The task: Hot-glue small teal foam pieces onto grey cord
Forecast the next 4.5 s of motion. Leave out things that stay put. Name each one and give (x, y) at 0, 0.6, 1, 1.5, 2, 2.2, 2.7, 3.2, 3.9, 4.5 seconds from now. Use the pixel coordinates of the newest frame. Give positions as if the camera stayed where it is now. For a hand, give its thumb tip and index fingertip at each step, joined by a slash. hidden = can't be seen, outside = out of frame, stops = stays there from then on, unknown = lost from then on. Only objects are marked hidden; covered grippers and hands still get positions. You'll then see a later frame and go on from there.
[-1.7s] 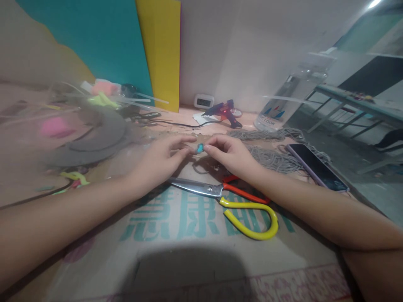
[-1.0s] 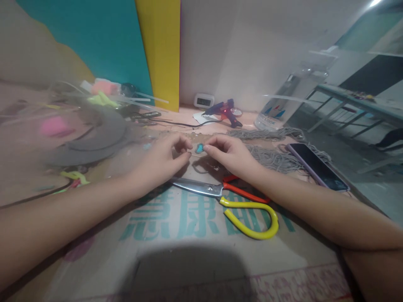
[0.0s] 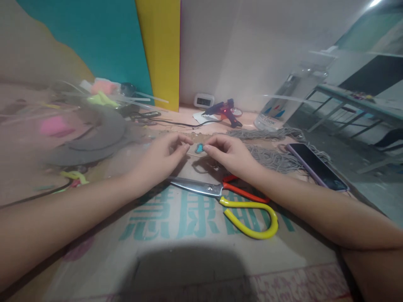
small teal foam piece with cord edging: (200, 148) (199, 150) (200, 150) (194, 147) (189, 139) (189, 136) (168, 116) (179, 126) (191, 139) (190, 139)
scissors with red and yellow handles: (230, 196) (230, 196) (230, 196) (230, 196) (227, 198) (225, 192) (239, 157) (235, 163) (232, 162) (236, 160)
grey cord: (211, 165) (211, 166) (211, 165) (215, 157) (207, 158) (206, 158) (202, 146) (202, 147) (206, 159) (203, 161)
left hand: (191, 145)/(192, 144) (196, 152)/(194, 160) (198, 149)/(192, 164) (194, 146)/(188, 157) (187, 138)/(184, 145) (186, 137)/(186, 142) (165, 118)/(167, 129) (175, 127)/(175, 138) (183, 148)/(182, 152) (189, 141)/(182, 152)
right hand: (202, 147)/(204, 151) (204, 144)/(202, 153) (202, 148)/(204, 154) (217, 136)/(219, 142) (241, 207)/(221, 190) (243, 197)/(217, 183) (238, 167)/(230, 153) (227, 180)/(227, 157) (221, 174)/(226, 156) (226, 168)/(228, 154)

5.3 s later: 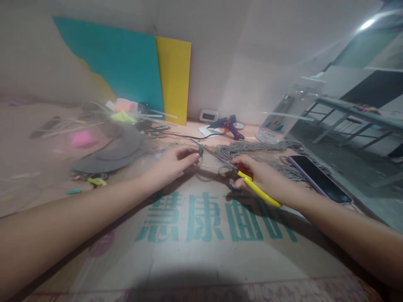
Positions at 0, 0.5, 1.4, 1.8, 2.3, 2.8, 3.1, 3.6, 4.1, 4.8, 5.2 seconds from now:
small teal foam piece with cord edging: (200, 151) (202, 154) (209, 172) (211, 170) (209, 164) (209, 162) (207, 165) (206, 165) (207, 163) stops
scissors with red and yellow handles: (239, 173) (241, 175) (232, 177) (231, 181) stops
left hand: (200, 156)/(199, 159) (201, 157)/(199, 160) (209, 173)/(203, 176) (206, 165)/(202, 175) (208, 169)/(205, 173) (207, 166)/(203, 169) (205, 165)/(200, 170) (203, 165)/(201, 170) (211, 171)/(203, 169) (206, 170)/(203, 161) (203, 162)/(202, 164)
right hand: (233, 182)/(231, 169) (233, 184)/(231, 171) (227, 170)/(224, 170) (211, 167)/(213, 171) (211, 161)/(214, 166) (210, 161)/(216, 166) (208, 166)/(214, 168) (208, 166)/(210, 170) (209, 163)/(214, 170) stops

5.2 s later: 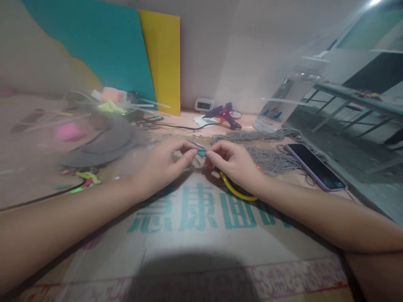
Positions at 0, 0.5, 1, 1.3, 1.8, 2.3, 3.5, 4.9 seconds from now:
small teal foam piece with cord edging: (201, 153) (199, 157) (202, 151) (199, 155) (199, 155) (166, 156) hidden hidden
left hand: (196, 153)/(196, 154) (194, 155)/(193, 159) (199, 156)/(197, 147) (200, 161)/(197, 152) (198, 151)/(194, 157) (164, 149)/(156, 153) (163, 145)/(169, 142) (195, 156)/(197, 159)
right hand: (205, 154)/(208, 161) (202, 158)/(204, 163) (204, 151)/(209, 159) (201, 155)/(206, 163) (203, 153)/(203, 160) (203, 156)/(202, 163) (203, 160)/(200, 166) (203, 158)/(205, 166)

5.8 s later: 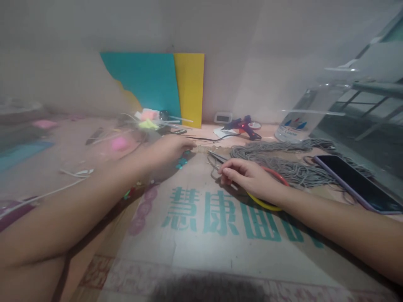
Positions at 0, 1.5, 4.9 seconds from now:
small teal foam piece with cord edging: hidden (196, 148) (191, 164)
left hand: (191, 148)/(195, 151) (195, 152)/(194, 148) (165, 143)/(167, 145)
right hand: (221, 170)/(221, 176) (221, 174)/(220, 180) (220, 179)/(218, 184)

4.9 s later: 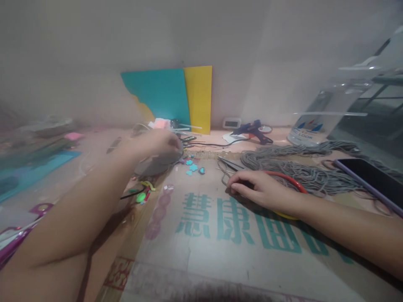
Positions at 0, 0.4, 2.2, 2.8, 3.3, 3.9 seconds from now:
curved grey foam offcut: (166, 158) (166, 158) (170, 134) (168, 142) (168, 150) hidden
left hand: (177, 150)/(178, 152) (182, 151)/(185, 153) (168, 126)/(164, 128) (170, 136)/(163, 138) (175, 148)/(179, 149) (187, 171)/(193, 172)

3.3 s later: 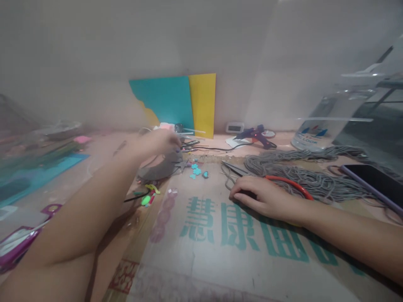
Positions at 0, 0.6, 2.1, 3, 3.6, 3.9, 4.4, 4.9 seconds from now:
small teal foam piece with cord edging: (205, 174) (205, 174) (237, 184) (236, 177) (225, 163) (226, 164) (227, 166) (229, 185)
scissors with red and yellow handles: (268, 187) (268, 187) (268, 187) (268, 187) (263, 187) (263, 188) (273, 184) (281, 190)
grey cord: (227, 177) (227, 177) (227, 177) (227, 177) (227, 177) (227, 177) (244, 181) (242, 179)
left hand: (180, 152)/(183, 152) (191, 175)/(197, 176) (238, 179)/(233, 187) (239, 183)/(236, 184) (224, 163)/(222, 172) (225, 164)/(222, 173) (226, 166)/(222, 174) (229, 182)/(225, 188)
right hand: (235, 196)/(232, 200) (235, 196)/(232, 200) (241, 176)/(242, 187) (241, 176)/(242, 183) (252, 180)/(251, 171) (247, 182)/(250, 177) (259, 175)/(259, 171) (268, 179)/(267, 176)

